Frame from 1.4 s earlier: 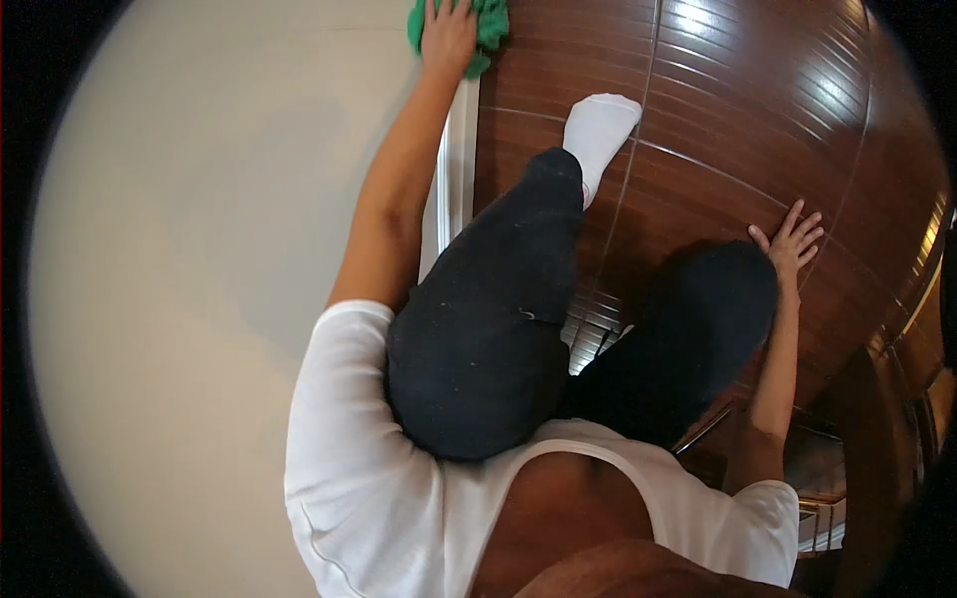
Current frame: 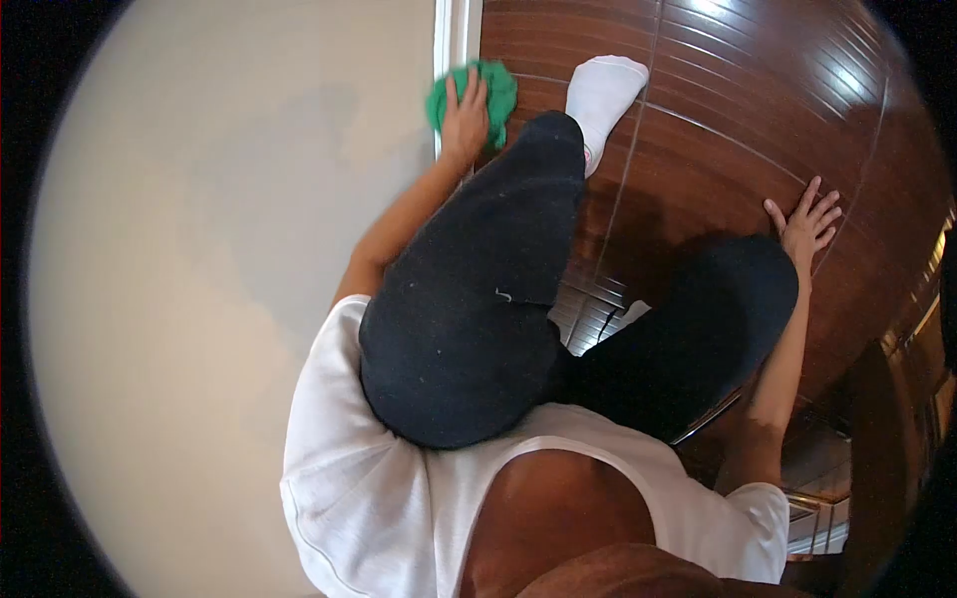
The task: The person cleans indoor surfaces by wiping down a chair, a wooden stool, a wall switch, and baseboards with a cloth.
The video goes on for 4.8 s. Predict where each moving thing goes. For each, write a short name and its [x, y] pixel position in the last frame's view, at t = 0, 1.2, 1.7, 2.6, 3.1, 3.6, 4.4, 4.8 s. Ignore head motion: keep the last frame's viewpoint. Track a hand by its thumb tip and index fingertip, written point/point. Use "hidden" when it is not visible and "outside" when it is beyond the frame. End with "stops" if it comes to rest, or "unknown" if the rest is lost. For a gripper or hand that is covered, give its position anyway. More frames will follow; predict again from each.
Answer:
green cleaning cloth: [473, 100] outside outside outside outside outside outside outside
left hand: [483, 109]/[482, 88] outside outside outside unknown

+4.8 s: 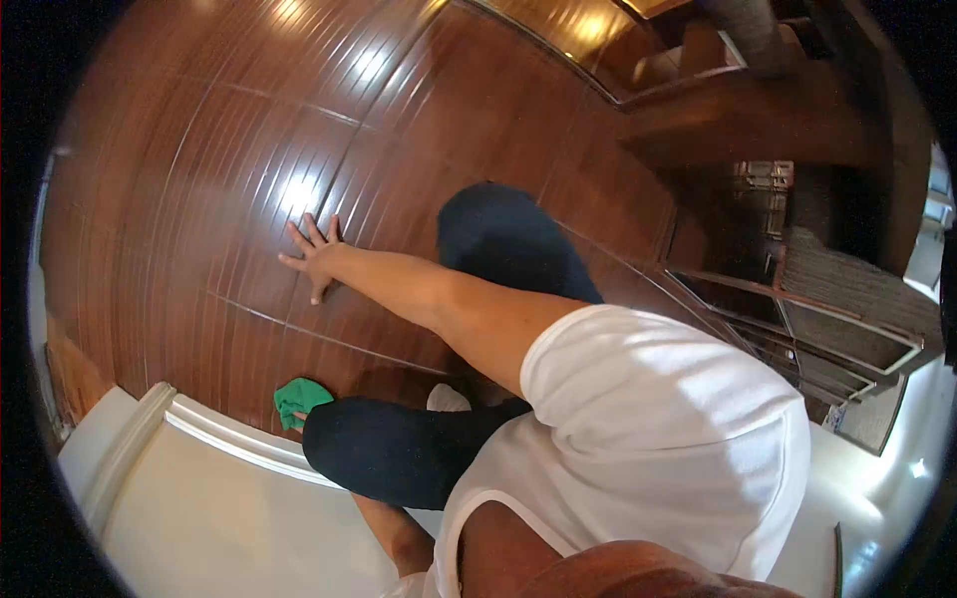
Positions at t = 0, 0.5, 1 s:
right hand: [316, 305]/[282, 257] [361, 303]/[310, 262] [360, 297]/[304, 259]

